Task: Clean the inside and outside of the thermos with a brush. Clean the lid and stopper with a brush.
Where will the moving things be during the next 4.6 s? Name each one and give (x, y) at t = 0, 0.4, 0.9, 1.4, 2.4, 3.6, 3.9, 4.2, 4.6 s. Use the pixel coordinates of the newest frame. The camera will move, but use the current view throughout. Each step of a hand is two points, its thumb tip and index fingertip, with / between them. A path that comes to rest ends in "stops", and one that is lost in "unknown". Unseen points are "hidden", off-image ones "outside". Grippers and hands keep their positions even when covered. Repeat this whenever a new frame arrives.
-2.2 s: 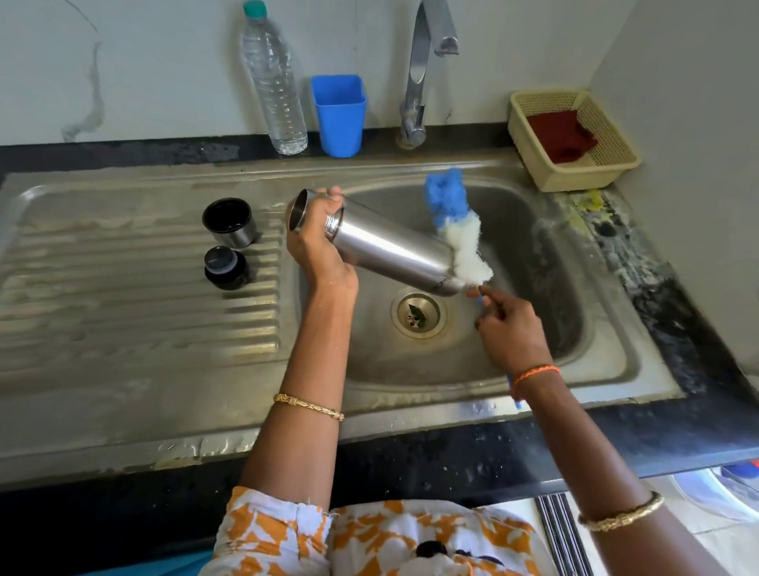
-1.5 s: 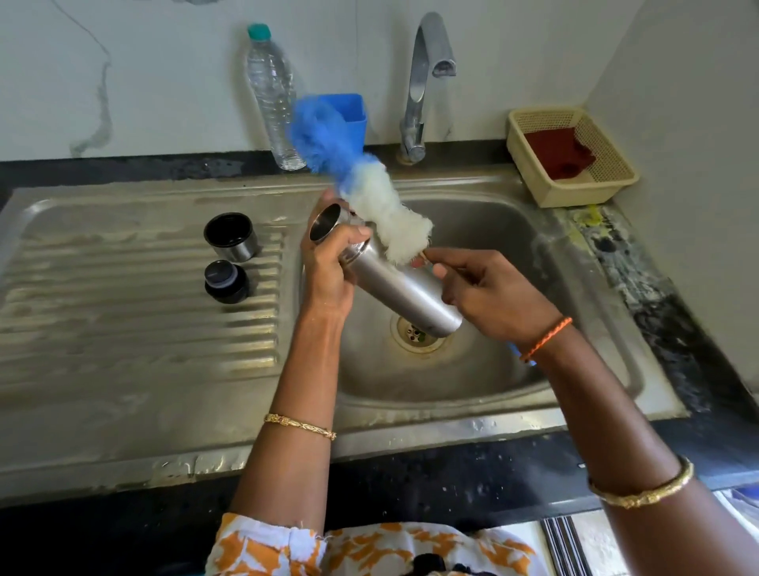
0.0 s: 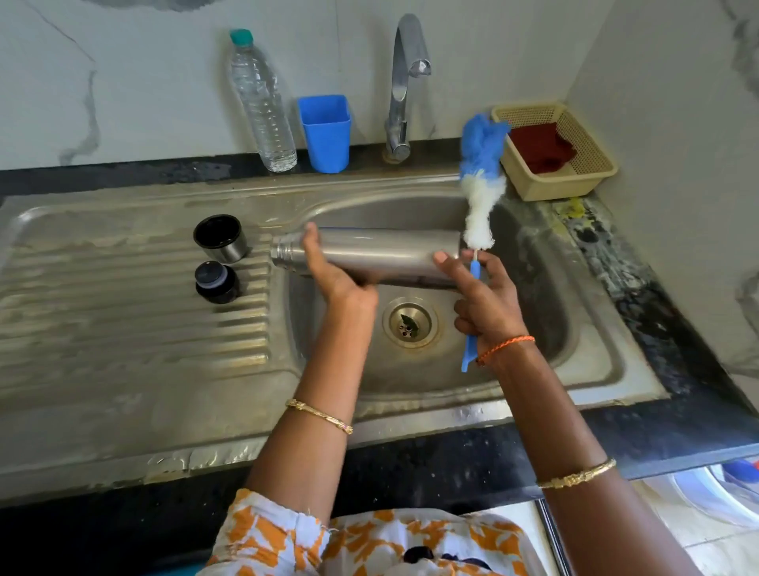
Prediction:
steel thermos body: (370, 254) (379, 239) (393, 258) (393, 277) (366, 219) (54, 197) (60, 198) (64, 200) (70, 223)
blue and white bottle brush: (478, 226) (459, 236) (444, 223) (423, 269) (441, 189) (185, 193) (197, 196) (203, 201) (244, 208)
left hand: (325, 219)/(346, 222) (357, 205)/(381, 219) (378, 228)/(399, 245) (383, 239)/(407, 251) (351, 169)/(365, 198) (82, 205)/(4, 172) (89, 208)/(15, 177) (96, 212)/(18, 179) (72, 218)/outside
right hand: (436, 255)/(457, 259) (477, 278)/(459, 285) (470, 274)/(459, 276) (485, 326)/(471, 306) (454, 246)/(451, 240) (201, 234)/(201, 241) (213, 237)/(211, 245) (218, 242)/(209, 248) (265, 239)/(252, 257)

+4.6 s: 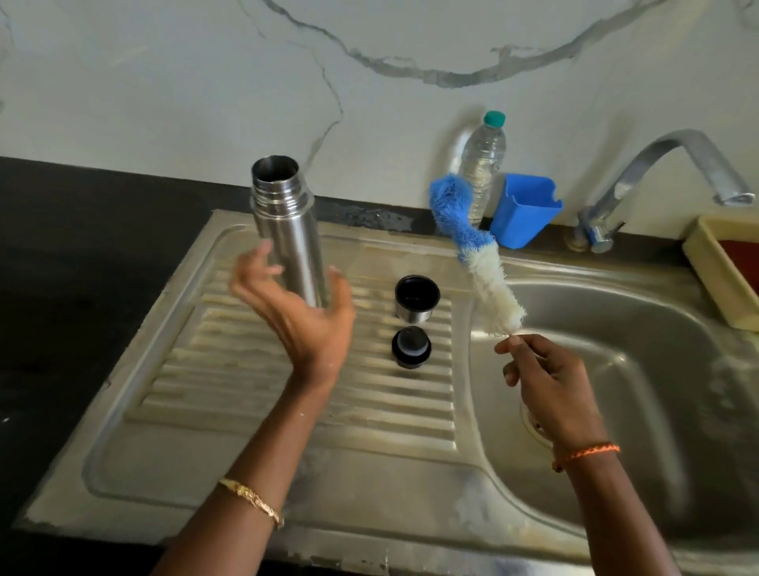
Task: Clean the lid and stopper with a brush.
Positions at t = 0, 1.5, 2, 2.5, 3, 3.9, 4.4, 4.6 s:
blue and white bottle brush: (496, 297) (732, 384) (728, 381) (741, 380) (740, 344) (719, 360) outside outside
steel cup-shaped lid: (416, 298) (624, 323) (633, 325) (657, 335) (728, 328) (722, 323) (677, 315) (698, 357)
left hand: (337, 273)/(275, 243) (639, 343)/(649, 327) (641, 351)/(656, 333) (657, 352)/(676, 338) (696, 345)/(709, 322) (676, 316)/(702, 341) (659, 312)/(689, 305) (672, 324)/(710, 336)
right hand: (514, 336)/(495, 349) outside/(753, 427) outside/(745, 424) outside/(750, 426) outside (751, 421)/(739, 388) outside outside/(755, 383)

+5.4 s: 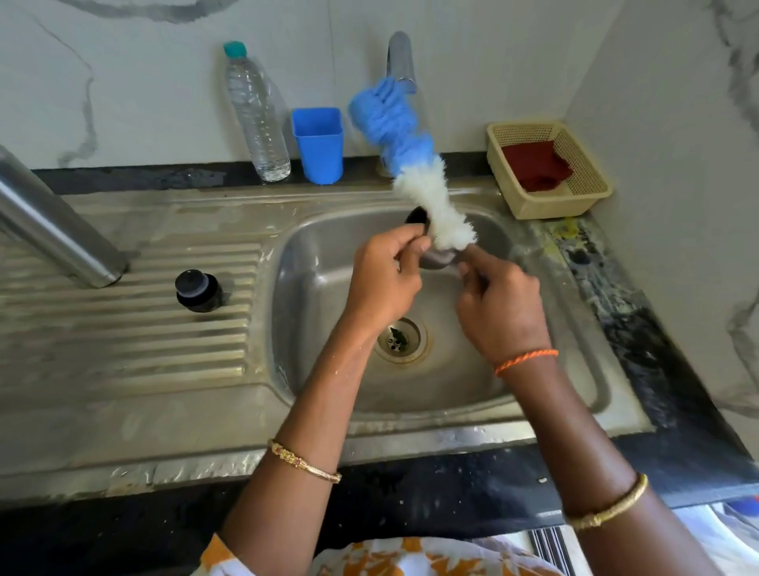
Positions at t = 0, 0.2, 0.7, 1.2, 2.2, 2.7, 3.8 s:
blue and white bottle brush: (441, 216) (454, 204) (460, 240) (460, 235) (451, 242) (418, 246) (440, 292)
steel cup-shaped lid: (429, 241) (438, 238) (416, 236) (425, 255) (415, 275) (409, 278) (368, 226)
left hand: (418, 238)/(433, 235) (423, 239)/(439, 239) (393, 249)/(401, 238) (399, 249)/(412, 243) (402, 244)/(412, 248) (392, 244)/(412, 262) (357, 180)/(369, 200)
right hand: (468, 266)/(452, 257) (485, 244)/(467, 237) (471, 287)/(469, 266) (483, 283)/(475, 259) (459, 271)/(440, 283) (436, 284)/(428, 292) (475, 315)/(470, 327)

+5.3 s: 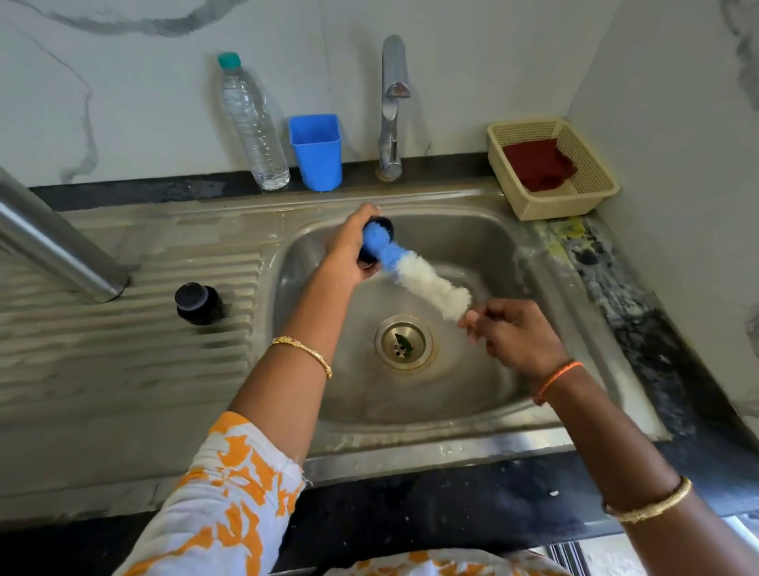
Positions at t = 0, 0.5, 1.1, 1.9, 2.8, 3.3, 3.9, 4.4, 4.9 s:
blue and white bottle brush: (441, 295) (439, 305) (401, 298) (379, 305) (303, 284) (315, 288) (318, 281) (375, 314) (458, 326)
steel cup-shaped lid: (375, 240) (367, 262) (343, 243) (329, 222) (185, 250) (204, 264) (194, 267) stops
black thermos stopper: (198, 303) (198, 303) (198, 303) (198, 303) (198, 303) (198, 303) (193, 291) (260, 283) (361, 266)
left hand: (386, 211)/(381, 232) (382, 229)/(373, 242) (361, 203)/(348, 232) (331, 191)/(335, 205) (178, 193)/(185, 232) (193, 226)/(177, 256) (212, 288)/(167, 263) (263, 279)/(247, 283) (331, 235)/(368, 263)
right hand: (468, 311)/(463, 327) (477, 330)/(469, 330) (426, 330)/(426, 331) (397, 335)/(381, 344) (323, 316)/(304, 323) (332, 313)/(317, 324) (337, 302)/(324, 312) (392, 344)/(389, 353) (473, 366)/(480, 350)

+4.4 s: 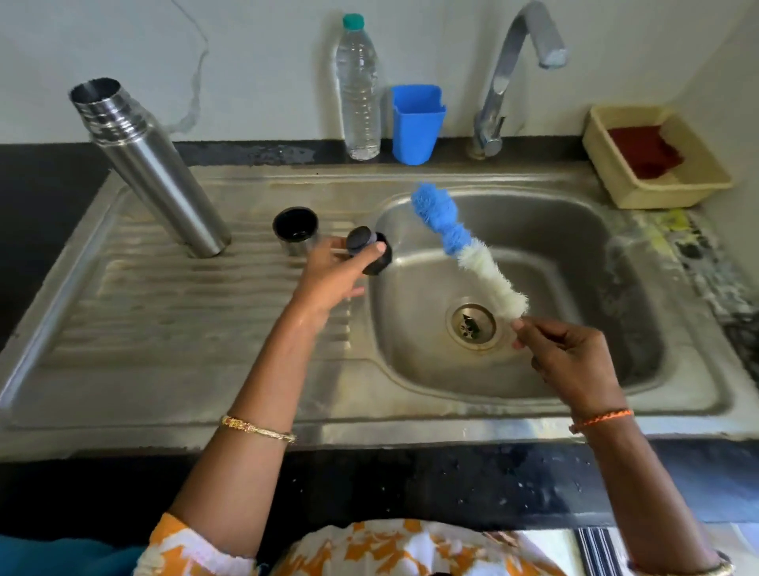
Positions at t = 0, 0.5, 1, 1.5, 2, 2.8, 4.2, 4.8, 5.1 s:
blue and white bottle brush: (497, 287) (582, 306) (547, 293) (552, 269) (542, 259) (561, 224) (566, 261) (592, 256) (549, 246)
black thermos stopper: (370, 249) (459, 242) (467, 220) (477, 210) (444, 190) (460, 162) (458, 188) (475, 173) (474, 188)
left hand: (378, 246)/(359, 248) (437, 209)/(467, 240) (458, 191)/(459, 210) (474, 185)/(469, 198) (424, 173)/(429, 187) (453, 158)/(479, 160) (454, 165)/(463, 169) (474, 148)/(472, 148) (472, 156)/(474, 163)
right hand: (512, 318)/(511, 327) (597, 346)/(608, 331) (568, 334)/(570, 311) (576, 316)/(567, 286) (573, 309)/(553, 273) (573, 269)/(563, 263) (596, 307)/(588, 280) (596, 296)/(588, 297) (566, 285)/(552, 284)

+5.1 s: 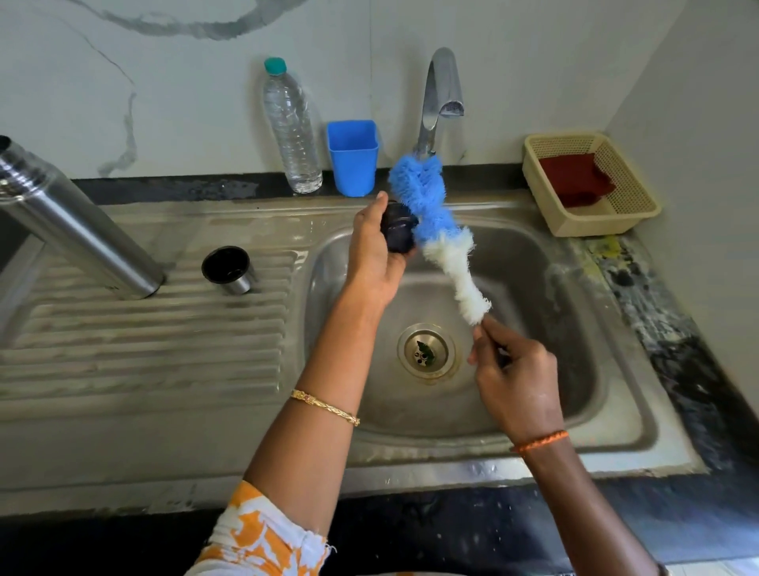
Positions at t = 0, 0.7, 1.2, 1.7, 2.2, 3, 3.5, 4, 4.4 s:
blue and white bottle brush: (465, 287) (443, 314) (440, 284) (429, 278) (447, 253) (437, 239) (439, 225) (471, 224) (456, 234)
black thermos stopper: (397, 227) (395, 209) (380, 222) (396, 259) (398, 224) (412, 239) (421, 241) (435, 229) (426, 243)
left hand: (389, 198)/(397, 202) (383, 191)/(378, 177) (392, 201)/(385, 218) (369, 229)/(390, 246) (401, 220)/(415, 230) (395, 204)/(397, 219) (405, 220)/(412, 232) (418, 213)/(428, 221) (410, 227)/(422, 239)
right hand: (480, 328)/(469, 325) (459, 352)/(447, 354) (454, 328)/(444, 332) (448, 321)/(438, 324) (457, 296)/(444, 295) (456, 274)/(444, 280) (462, 267)/(450, 253) (483, 265)/(475, 281) (468, 274)/(450, 283)

